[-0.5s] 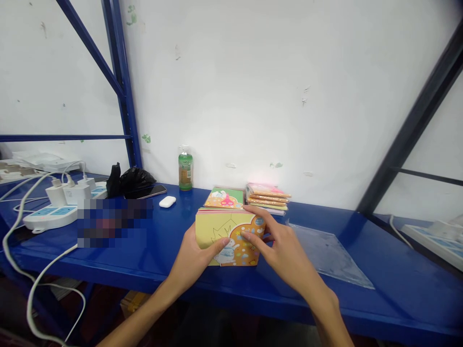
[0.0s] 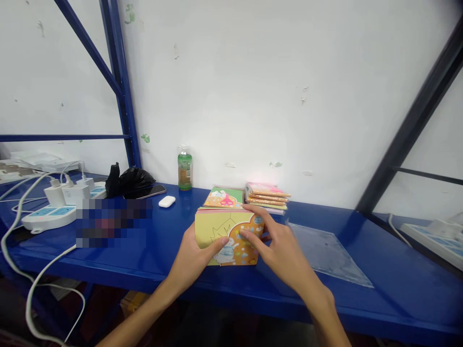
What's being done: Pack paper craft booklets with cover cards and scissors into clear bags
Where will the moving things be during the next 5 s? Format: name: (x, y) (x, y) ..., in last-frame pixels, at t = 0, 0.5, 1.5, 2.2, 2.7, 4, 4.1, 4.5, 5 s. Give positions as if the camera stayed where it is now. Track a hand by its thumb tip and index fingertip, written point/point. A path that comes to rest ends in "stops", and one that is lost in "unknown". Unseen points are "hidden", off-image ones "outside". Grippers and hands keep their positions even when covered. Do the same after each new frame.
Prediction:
right hand: (246, 230)/(244, 207) (244, 228)/(244, 206) (242, 227)/(243, 207) (240, 225)/(243, 204) stops

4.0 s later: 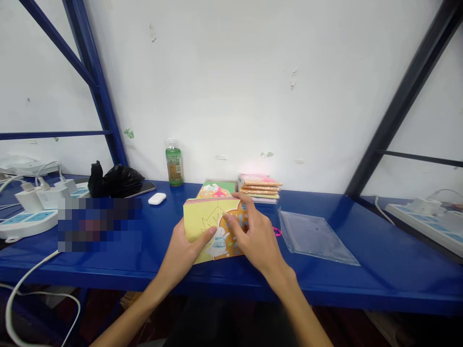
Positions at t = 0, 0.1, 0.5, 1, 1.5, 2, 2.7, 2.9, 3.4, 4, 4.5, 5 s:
right hand: (229, 215)/(232, 196) (229, 214)/(232, 195) (229, 215)/(232, 195) (229, 214)/(233, 195) (229, 214)/(233, 195) (230, 214)/(233, 195) (229, 214)/(233, 195) (230, 213)/(234, 194) (230, 213)/(234, 193) (251, 204)/(242, 192) (269, 220)/(276, 225) (266, 223)/(274, 226)

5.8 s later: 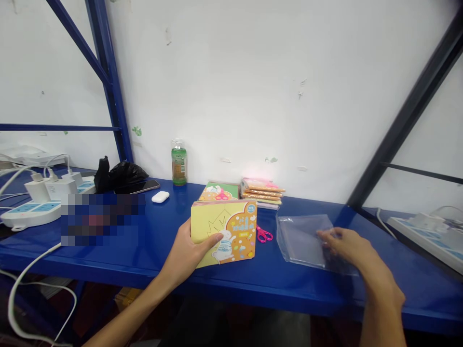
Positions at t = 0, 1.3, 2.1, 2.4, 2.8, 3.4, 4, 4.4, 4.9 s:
yellow paper craft stack with orange rabbit cover card: (224, 232) (222, 231) (215, 225) (214, 224) (216, 225) (218, 227) (222, 222) (217, 245) (246, 193)
clear plastic bag: (311, 242) (295, 219) (282, 224) (277, 223) (277, 220) (268, 221) hidden hidden hidden
left hand: (224, 231)/(215, 218) (222, 229)/(213, 217) (213, 223)/(205, 212) (211, 221)/(205, 211) (213, 221)/(208, 213) (215, 225)/(208, 213) (211, 228)/(207, 224) (210, 252)/(206, 232) (226, 238)/(226, 211)
right hand: (320, 229)/(328, 238) (313, 211)/(305, 206) (296, 211)/(292, 201) (291, 210)/(287, 202) (296, 202)/(287, 199) (282, 207)/(275, 203) (274, 215)/(289, 181) (259, 232)/(251, 227) (270, 213)/(264, 207)

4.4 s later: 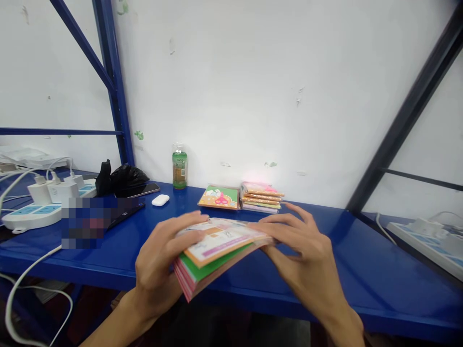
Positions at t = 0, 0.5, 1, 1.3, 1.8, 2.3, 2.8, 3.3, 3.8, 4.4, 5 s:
yellow paper craft stack with orange rabbit cover card: (216, 249) (245, 198) (237, 206) (239, 245) (228, 234) (227, 232) (227, 230) (227, 230) (230, 233) stops
clear plastic bag: (245, 231) (254, 251) (241, 249) (239, 243) (229, 232) (228, 230) (227, 228) (227, 228) (230, 231) stops
small pink scissors: (260, 239) (260, 239) (260, 239) (260, 239) (260, 239) (261, 241) (263, 235) (277, 210) (255, 218) (261, 216) (265, 214)
left hand: (209, 256)/(205, 236) (225, 242)/(225, 215) (218, 236)/(218, 211) (219, 238)/(218, 213) (210, 226)/(209, 211) (213, 226)/(211, 206) (217, 228)/(213, 210) (217, 229)/(212, 207) (221, 234)/(217, 210) stops
right hand: (257, 236)/(249, 231) (267, 218)/(262, 212) (261, 220)/(251, 208) (262, 220)/(253, 212) (277, 206)/(257, 206) (258, 234)/(255, 228) (258, 236)/(266, 239) (267, 212)/(267, 212) (245, 220)/(244, 222) (251, 217)/(250, 215) (254, 216)/(252, 214)

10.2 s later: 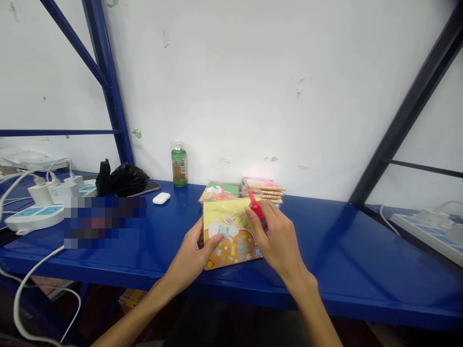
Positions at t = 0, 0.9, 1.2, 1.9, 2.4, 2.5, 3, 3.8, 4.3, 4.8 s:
small pink scissors: (257, 207) (258, 206) (257, 206) (255, 208) (249, 210) (249, 210) (248, 210) (244, 211) stops
right hand: (250, 211)/(249, 212) (254, 210)/(249, 203) (254, 210)/(246, 199) (253, 210)/(246, 204) (249, 213)/(242, 210) (249, 213)/(242, 210) (248, 213)/(242, 210) (244, 216)/(239, 213) stops

